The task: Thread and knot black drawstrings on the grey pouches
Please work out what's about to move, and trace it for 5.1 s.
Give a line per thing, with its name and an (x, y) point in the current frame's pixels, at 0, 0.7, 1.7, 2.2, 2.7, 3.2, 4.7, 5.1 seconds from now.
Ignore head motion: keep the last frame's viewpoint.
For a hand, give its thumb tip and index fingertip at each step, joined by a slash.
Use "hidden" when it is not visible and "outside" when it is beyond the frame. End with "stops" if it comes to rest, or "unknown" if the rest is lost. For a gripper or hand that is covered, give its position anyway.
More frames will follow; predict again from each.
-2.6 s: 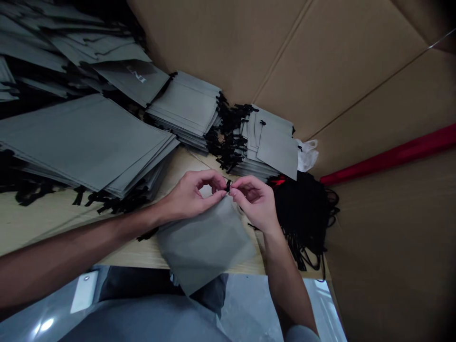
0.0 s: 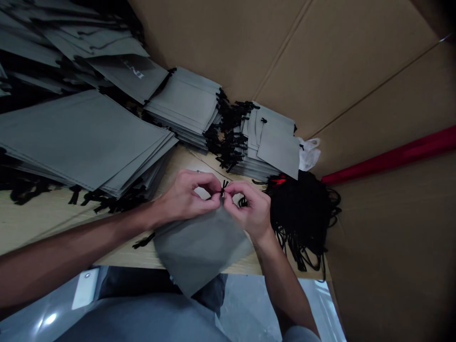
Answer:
grey pouch with black drawstring: (200, 239) (194, 244) (200, 242) (202, 240) (210, 240) (202, 241) stops
left hand: (219, 196)/(221, 195) (219, 196)/(222, 199) (220, 193)/(224, 194) (223, 196)/(224, 189) (231, 201)/(219, 209) (226, 201)/(213, 211) (225, 199)/(212, 208) (227, 197)/(210, 207)
right hand: (228, 195)/(224, 193) (229, 195)/(225, 194) (231, 194)/(227, 193) (232, 193)/(230, 192) (230, 196)/(234, 179) (227, 199)/(227, 191) (232, 194)/(232, 189) (240, 186)/(236, 192)

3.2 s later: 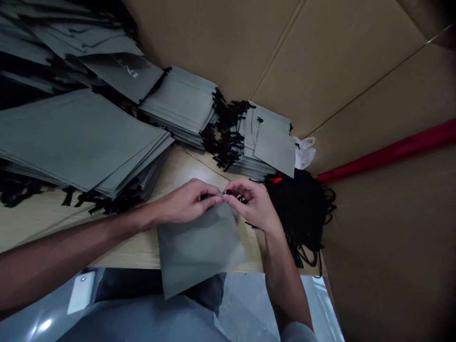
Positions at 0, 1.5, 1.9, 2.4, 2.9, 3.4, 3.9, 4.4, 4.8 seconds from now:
left hand: (223, 200)/(210, 210) (222, 198)/(209, 207) (224, 196)/(207, 206) (223, 193)/(203, 201) (224, 189)/(206, 199) (219, 195)/(219, 190) (215, 197)/(215, 192) (227, 198)/(212, 207) (227, 198)/(211, 208)
right hand: (223, 198)/(224, 190) (229, 193)/(229, 187) (236, 184)/(233, 191) (237, 180)/(232, 187) (235, 186)/(230, 187) (222, 191)/(221, 192) (220, 192)/(219, 194) (228, 194)/(226, 181) (231, 189)/(226, 189)

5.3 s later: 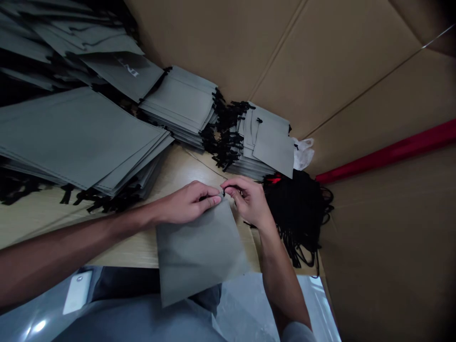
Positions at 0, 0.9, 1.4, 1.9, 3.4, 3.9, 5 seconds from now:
grey pouch with black drawstring: (199, 245) (195, 240) (198, 241) (201, 237) (195, 238) (193, 233) (189, 247)
left hand: (221, 202)/(206, 209) (220, 193)/(217, 188) (223, 196)/(217, 191) (222, 193)/(208, 203) (223, 200)/(204, 206) (221, 189)/(216, 183) (214, 194)/(211, 189)
right hand: (228, 188)/(222, 189) (223, 193)/(217, 193) (226, 190)/(223, 190) (227, 193)/(223, 188) (231, 191)/(225, 195) (225, 188)/(220, 190) (213, 192)/(210, 195)

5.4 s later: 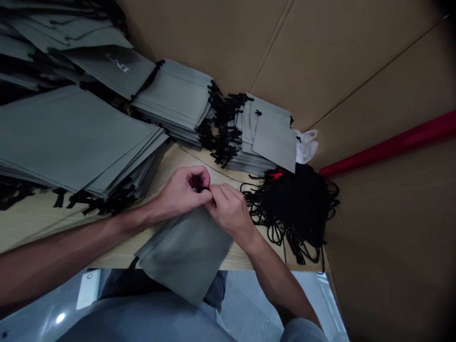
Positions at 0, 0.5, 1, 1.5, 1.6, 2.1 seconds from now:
grey pouch with black drawstring: (187, 247) (189, 245) (203, 231) (197, 238) (195, 240) (188, 247)
left hand: (210, 193)/(208, 188) (212, 189)/(204, 188) (226, 191)/(210, 200) (223, 193)/(206, 204) (221, 195)/(205, 205) (220, 204)/(201, 208)
right hand: (204, 193)/(207, 197) (209, 188)/(209, 196) (239, 172)/(233, 167) (223, 186)/(222, 185) (224, 185)/(222, 186) (218, 183)/(219, 189)

